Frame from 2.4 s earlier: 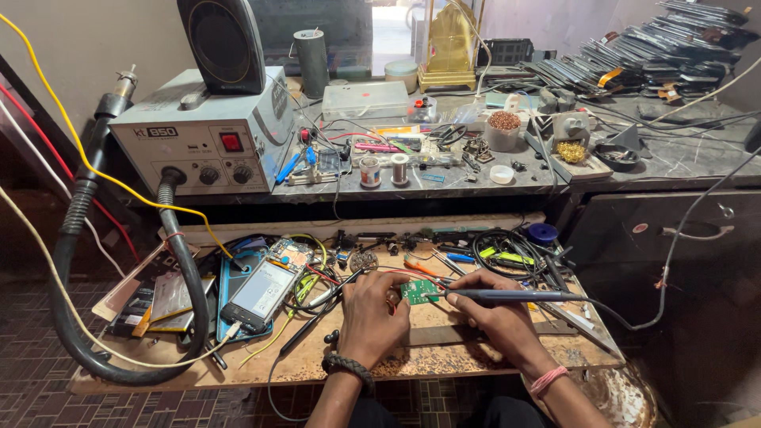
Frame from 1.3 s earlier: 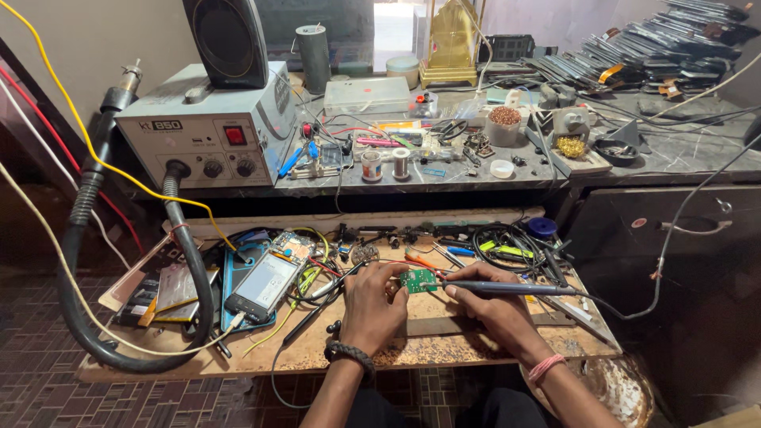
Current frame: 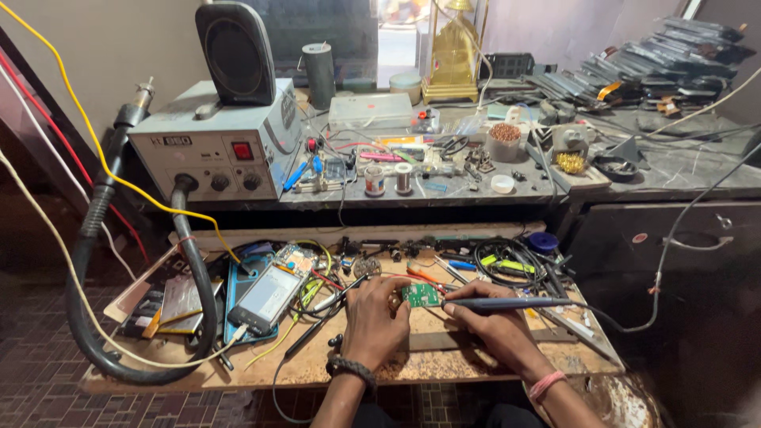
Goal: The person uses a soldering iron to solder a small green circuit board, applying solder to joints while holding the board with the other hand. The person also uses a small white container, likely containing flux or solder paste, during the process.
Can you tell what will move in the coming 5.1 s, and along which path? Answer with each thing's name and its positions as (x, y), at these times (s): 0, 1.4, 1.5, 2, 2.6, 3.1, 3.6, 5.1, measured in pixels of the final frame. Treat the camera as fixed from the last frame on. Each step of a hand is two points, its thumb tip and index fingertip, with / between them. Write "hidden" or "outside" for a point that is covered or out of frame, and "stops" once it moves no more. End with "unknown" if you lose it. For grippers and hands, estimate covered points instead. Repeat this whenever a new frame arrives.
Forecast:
blue soldering iron: (503, 303) (508, 305) (512, 308) (520, 311) (499, 320) (507, 318) stops
white spool of solder wire: (403, 180) (403, 180) (405, 188) (417, 234) (432, 293) (433, 302) (441, 303) (439, 298)
left hand: (405, 306)/(407, 286) (384, 204)/(395, 161) (398, 187)/(415, 151) (426, 203)/(439, 174) (437, 304)/(433, 284) (435, 313)/(435, 294) (437, 310)/(443, 291) (443, 313)/(436, 295)
right hand: (448, 309)/(447, 305) (453, 298)/(450, 290) (453, 299)/(451, 292) (462, 293)/(452, 281) (443, 316)/(446, 272) (448, 315)/(455, 269) (455, 313)/(455, 276) (456, 309)/(452, 280)

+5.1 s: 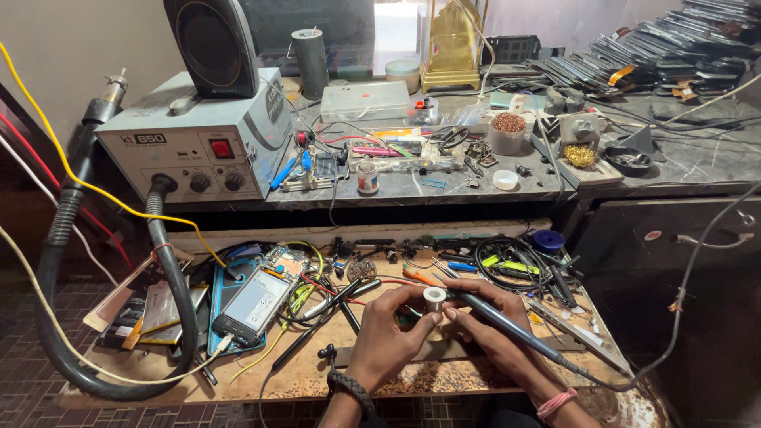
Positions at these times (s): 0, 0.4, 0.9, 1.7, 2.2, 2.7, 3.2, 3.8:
white spool of solder wire: (434, 300) (429, 298) (430, 298) (431, 302) (428, 301) (427, 303) (433, 303) (400, 287)
left hand: (437, 316)/(430, 296) (435, 312)/(429, 297) (432, 313)/(427, 300) (431, 314)/(425, 301) (422, 308)/(421, 314) (428, 312)/(421, 306) (437, 312)/(430, 313) (407, 296)/(404, 294)
right hand: (451, 311)/(447, 280) (451, 309)/(447, 279) (450, 309)/(446, 279) (451, 310)/(446, 281) (450, 310)/(446, 281) (446, 315)/(447, 278) (448, 314)/(446, 283) (459, 295)/(445, 285)

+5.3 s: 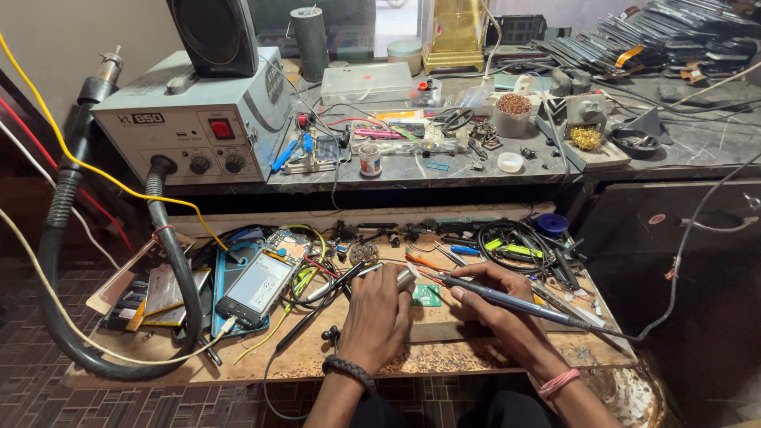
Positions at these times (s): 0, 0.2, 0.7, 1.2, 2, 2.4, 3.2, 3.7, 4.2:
white spool of solder wire: (405, 277) (407, 274) (406, 279) (405, 287) stops
left hand: (403, 291)/(399, 286) (404, 290)/(399, 282) (403, 294)/(397, 284) (400, 302)/(396, 291) stops
right hand: (457, 290)/(451, 275) (457, 291)/(450, 277) (461, 289)/(458, 281) (457, 294)/(455, 288) (454, 300)/(450, 292) stops

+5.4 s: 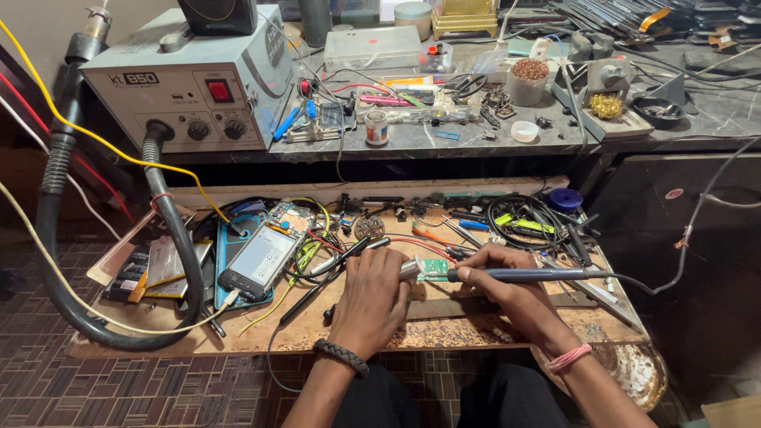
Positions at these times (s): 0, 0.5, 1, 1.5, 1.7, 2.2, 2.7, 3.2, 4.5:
right hand: (463, 273)/(461, 273) (463, 273)/(461, 274) (462, 273)/(460, 274) (462, 272)/(460, 272) (462, 272)/(459, 272) (460, 273)/(458, 273) (461, 270)/(460, 275) (462, 266)/(463, 273) (476, 249)/(463, 264)

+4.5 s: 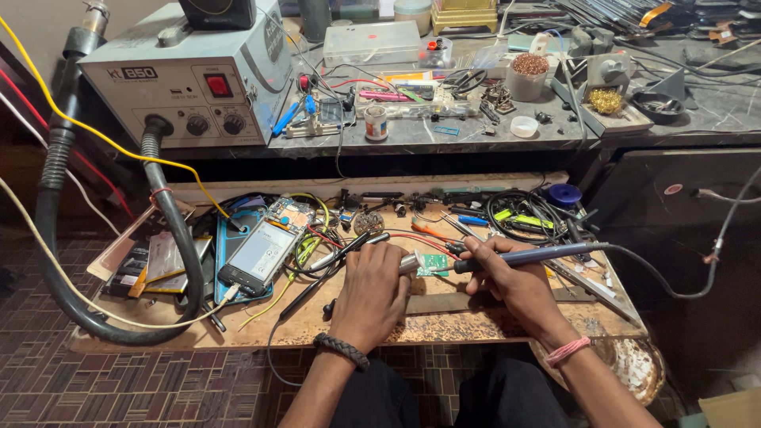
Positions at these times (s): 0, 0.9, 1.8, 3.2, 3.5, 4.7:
blue soldering iron: (523, 257) (517, 273) stops
right hand: (475, 244)/(462, 260) (461, 270)/(457, 265) (460, 273)/(457, 268) (461, 269)/(458, 268) stops

